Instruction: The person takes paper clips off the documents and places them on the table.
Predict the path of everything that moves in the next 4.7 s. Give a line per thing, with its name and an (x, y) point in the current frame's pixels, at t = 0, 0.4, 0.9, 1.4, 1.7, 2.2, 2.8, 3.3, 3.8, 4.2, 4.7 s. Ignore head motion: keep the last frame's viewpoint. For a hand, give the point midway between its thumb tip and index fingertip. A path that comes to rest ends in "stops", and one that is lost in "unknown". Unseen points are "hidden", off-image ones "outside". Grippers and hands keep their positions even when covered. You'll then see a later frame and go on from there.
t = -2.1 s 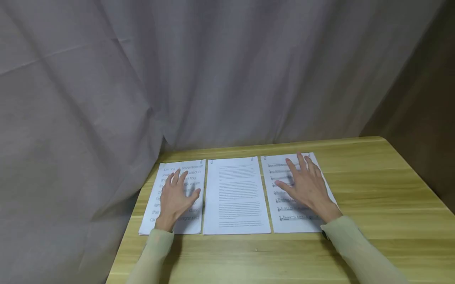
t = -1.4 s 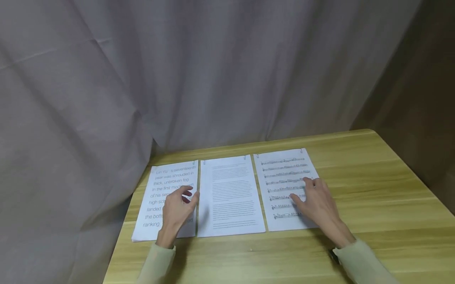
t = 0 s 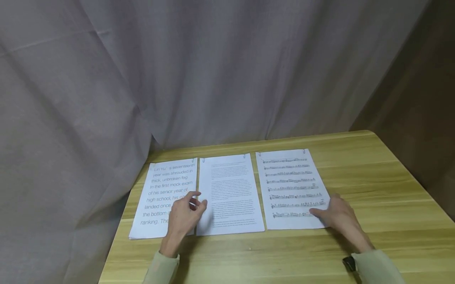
sheet music document: (292, 188) (292, 188) (294, 187) (276, 198) (270, 206) (263, 215) (261, 224) (262, 228) (264, 231) (267, 232) (268, 236)
red paper clip: (304, 151) (304, 147) (304, 136) (286, 139) (278, 147) (275, 161) (279, 171) (282, 176) (286, 180) (292, 182) (298, 180)
red paper clip: (259, 155) (260, 155) (257, 154) (233, 157) (225, 164) (220, 169) (222, 175) (225, 178) (229, 181) (234, 180) (237, 181)
left hand: (211, 197) (215, 198) (231, 200) (249, 199) (250, 201) (245, 209) (244, 218) (246, 223) (248, 226) stops
right hand: (326, 206) (334, 198) (339, 199) (324, 209) (316, 217) (304, 231) (299, 176) (287, 175) (290, 180) (295, 182) (303, 180)

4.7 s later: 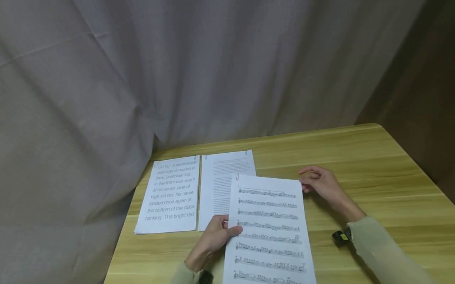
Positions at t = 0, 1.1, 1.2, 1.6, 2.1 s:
red paper clip: (300, 176) (316, 171) stops
right hand: (305, 175) (322, 170) (322, 170) (322, 170) (328, 163)

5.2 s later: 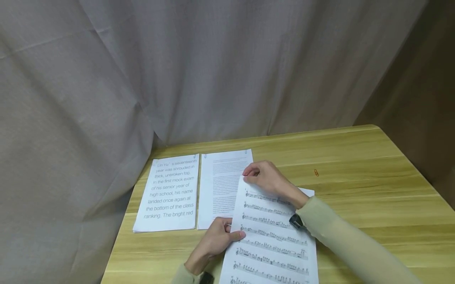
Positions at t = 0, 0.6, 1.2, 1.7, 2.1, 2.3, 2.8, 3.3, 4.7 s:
sheet music document: (274, 237) (271, 238) (270, 236) (270, 234) (269, 233) (269, 233) (269, 232) (269, 232) (279, 196)
red paper clip: (245, 177) (257, 170) (298, 168) (316, 168) (320, 170) (320, 170) (319, 170) (319, 171) (322, 172)
left hand: (255, 229) (254, 231) (253, 231) (253, 230) (251, 228) (251, 228) (252, 228) (252, 227) (264, 192)
right hand: (252, 177) (264, 171) (304, 168) (323, 167) (326, 168) (326, 168) (326, 168) (325, 169) (323, 205)

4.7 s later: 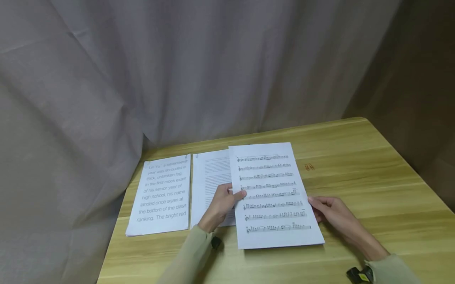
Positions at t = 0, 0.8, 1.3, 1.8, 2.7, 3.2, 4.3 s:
sheet music document: (271, 192) (283, 178) (284, 177) (282, 179) stops
blue paper clip: (196, 156) (196, 156) (196, 156) (196, 156) (197, 157) (197, 157) (185, 139)
left hand: (255, 190) (254, 185) (207, 187) (208, 191) (203, 191) (205, 187) (191, 182)
right hand: (313, 199) (318, 188) (319, 183) (316, 188) (315, 187) (316, 186) (318, 183)

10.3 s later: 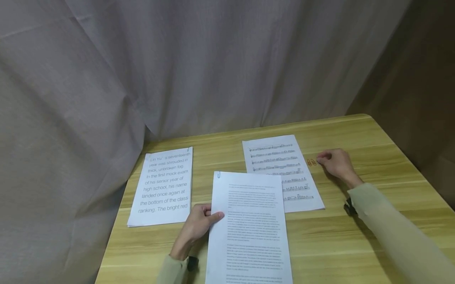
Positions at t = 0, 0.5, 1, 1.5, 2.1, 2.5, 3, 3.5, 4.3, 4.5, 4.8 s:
small-print text document: (248, 226) (249, 226) (252, 225) (255, 225) (257, 225) (258, 225) (258, 225) (258, 226) (254, 228) (250, 228) (247, 228)
blue paper clip: (219, 175) (219, 174) (221, 173) (224, 173) (226, 174) (227, 174) (227, 174) (228, 173) (244, 161) (258, 158) (282, 156)
right hand: (325, 158) (327, 157) (310, 147) (257, 160) (232, 174) (232, 175) (233, 175) (234, 173) (251, 161) (264, 158) (287, 155)

